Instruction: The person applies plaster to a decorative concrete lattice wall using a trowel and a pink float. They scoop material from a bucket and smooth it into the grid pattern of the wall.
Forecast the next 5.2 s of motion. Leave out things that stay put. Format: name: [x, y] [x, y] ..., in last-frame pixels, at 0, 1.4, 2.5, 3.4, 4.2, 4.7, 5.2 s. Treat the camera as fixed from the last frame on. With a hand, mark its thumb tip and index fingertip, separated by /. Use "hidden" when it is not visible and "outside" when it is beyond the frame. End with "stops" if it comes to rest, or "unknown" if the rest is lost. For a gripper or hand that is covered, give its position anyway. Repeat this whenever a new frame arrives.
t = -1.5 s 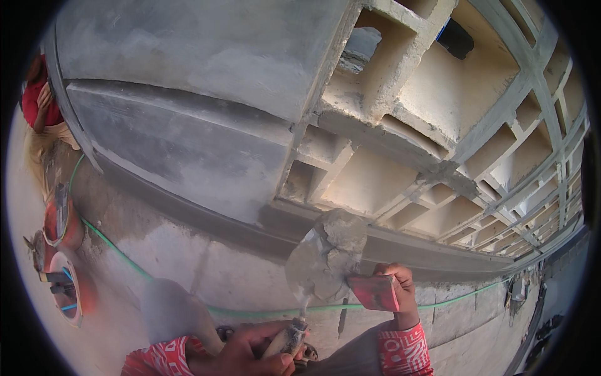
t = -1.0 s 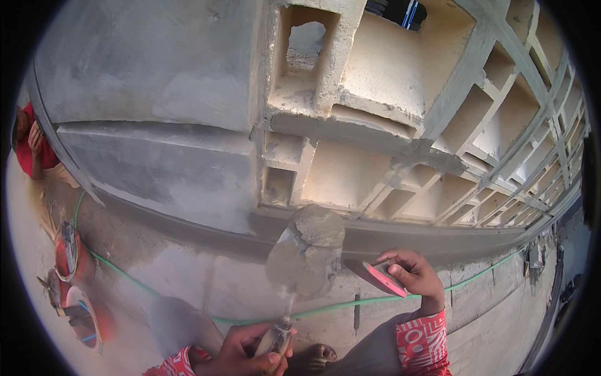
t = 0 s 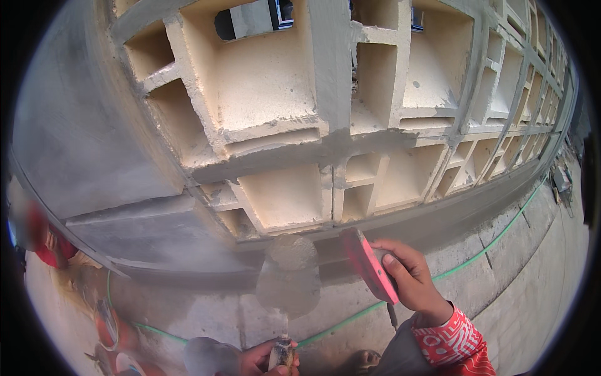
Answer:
steel trowel with wooden handle: [287, 293] [323, 297] [239, 358] [264, 368] [272, 366] [289, 320] [285, 327]
pink plastering float: [369, 266] [392, 256] [329, 327] [360, 333] [372, 334] [378, 291] [274, 218]
left hand: [287, 367]/[292, 353] [309, 360]/[312, 346] [186, 359]/[216, 361] [203, 358]/[233, 366] [205, 357]/[229, 367] [231, 362]/[257, 360] [248, 370]/[268, 363]
right hand: [387, 256]/[371, 245] [400, 244]/[395, 236] [334, 312]/[326, 321] [355, 321]/[341, 331] [366, 325]/[352, 331] [391, 280]/[363, 277] [285, 241]/[278, 223]

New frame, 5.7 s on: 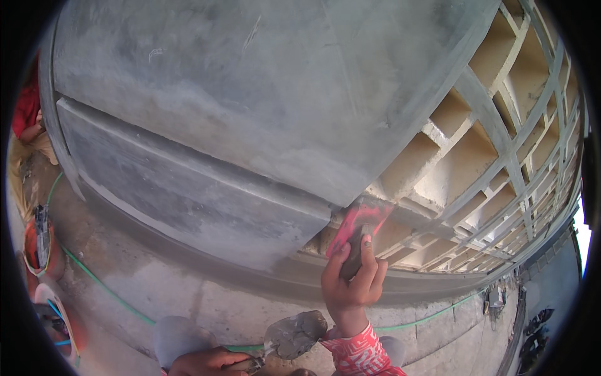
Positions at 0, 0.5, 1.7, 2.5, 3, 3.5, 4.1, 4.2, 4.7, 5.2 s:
steel trowel with wooden handle: [286, 338] [290, 339] [285, 338] [291, 336] [291, 333] [292, 334] [299, 334] [297, 333] [295, 329] [290, 331]
pink plastering float: [358, 232] [369, 233] [355, 227] [380, 223] [405, 230] [450, 242] [399, 243] [391, 247] [389, 256] [367, 234]
left hand: [252, 375]/outside outside [259, 373]/[262, 369] [260, 370]/[258, 367] [259, 367]/[257, 361] [258, 369]/[258, 360] [267, 373]/[266, 367] [266, 373]/[265, 367] [263, 368]/[262, 363] [259, 367]/[257, 363]
right hand: [350, 246]/[367, 235] [361, 255]/[378, 237] [343, 252]/[360, 229] [396, 246]/[366, 224] [414, 251]/[393, 223] [450, 262]/[446, 242] [391, 260]/[404, 236] [386, 261]/[398, 239] [386, 269]/[397, 246] [357, 257]/[369, 230]

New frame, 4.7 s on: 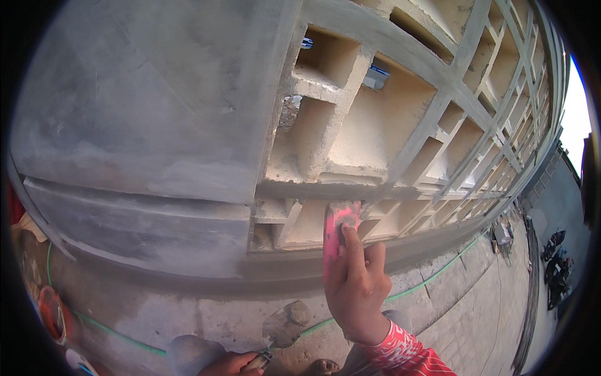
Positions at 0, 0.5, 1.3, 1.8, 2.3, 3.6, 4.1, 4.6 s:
steel trowel with wooden handle: [282, 328] [279, 330] [278, 334] [281, 331] [282, 329] [326, 300] [323, 296] [314, 297]
pink plastering float: [341, 237] [307, 221] [293, 234] [367, 214] [375, 208] [418, 278] [412, 267] [391, 277]
left hand: [261, 372]/[260, 368] [258, 372]/[258, 368] [258, 372]/[257, 370] [260, 372]/[257, 367] [262, 372]/[261, 364] [311, 364]/[308, 346] [307, 364]/[308, 346] [292, 352]/[294, 344]
right hand: [343, 251]/[346, 225] [305, 246]/[305, 216] [298, 257]/[289, 225] [370, 242]/[347, 210] [384, 232]/[358, 201] [421, 272]/[409, 257] [420, 269]/[409, 256] [399, 281]/[392, 272]

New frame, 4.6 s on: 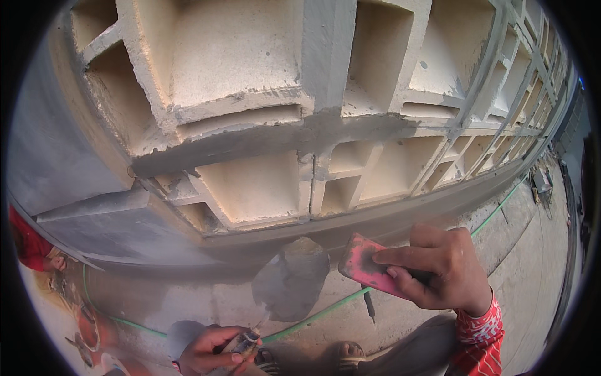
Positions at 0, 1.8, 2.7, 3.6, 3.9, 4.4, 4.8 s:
steel trowel with wooden handle: [285, 290] [280, 299] [266, 295] [269, 295] [275, 294] [269, 292] [270, 292]
pink plastering float: [385, 269] [312, 291] [379, 243] [368, 175] [378, 156] [385, 164] [360, 208]
left hand: [242, 357]/[257, 345] [255, 358]/[264, 346] [243, 356]/[251, 352] [250, 362]/[256, 356] [259, 358]/[267, 348] stops
right hand: [398, 275]/[387, 260] [319, 300]/[329, 292] [390, 252]/[364, 237] [395, 196]/[367, 177] [409, 179]/[376, 166] [417, 196]/[381, 166] [384, 224]/[370, 188]

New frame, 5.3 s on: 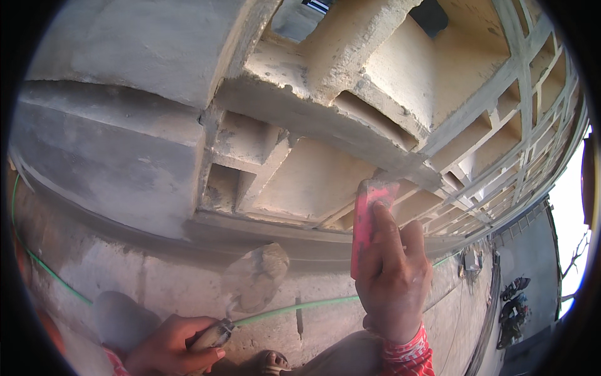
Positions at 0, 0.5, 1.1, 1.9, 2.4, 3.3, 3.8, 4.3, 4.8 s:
pink plastering float: [372, 226] [390, 228] [378, 209] [364, 229] [355, 229] [373, 226] [380, 210] [382, 213] [373, 243]
left hand: [223, 355]/[226, 346] [224, 361]/[233, 349] [230, 360]/[231, 350] [226, 360]/[228, 341] [224, 361]/[228, 350] [234, 364]/[235, 353] stops
right hand: [375, 246]/[380, 206] [393, 243]/[405, 226] [391, 238]/[382, 213] [364, 255]/[373, 209] [354, 255]/[359, 221] [384, 243]/[395, 231] [391, 231]/[392, 221] [392, 236]/[390, 220] [386, 258]/[389, 231]

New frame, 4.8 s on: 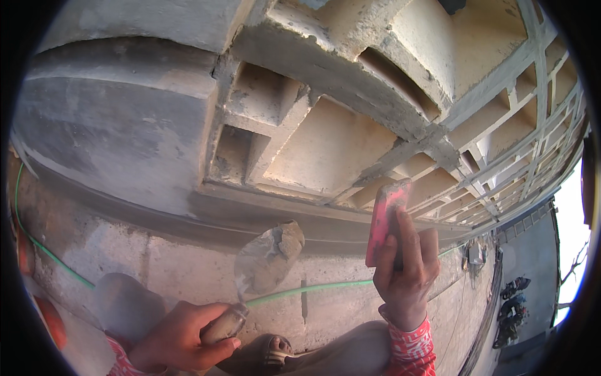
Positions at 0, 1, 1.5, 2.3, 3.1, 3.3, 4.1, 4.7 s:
pink plastering float: [388, 222] [388, 203] [412, 209] [380, 224] [373, 210] [353, 217] [348, 260] [301, 271]
left hand: [236, 345]/[237, 329] [239, 351]/[240, 336] [239, 349]/[240, 333] [234, 345]/[239, 328] [237, 346]/[243, 325] [235, 344]/[241, 325] [239, 354]/[243, 334] [249, 349]/[249, 331]
right hand: [401, 239]/[405, 210] [391, 226]/[393, 204] [409, 229]/[418, 204] [381, 240]/[389, 214] [376, 235]/[382, 211] [356, 237]/[359, 214] [351, 270]/[348, 248] [311, 282]/[312, 264]

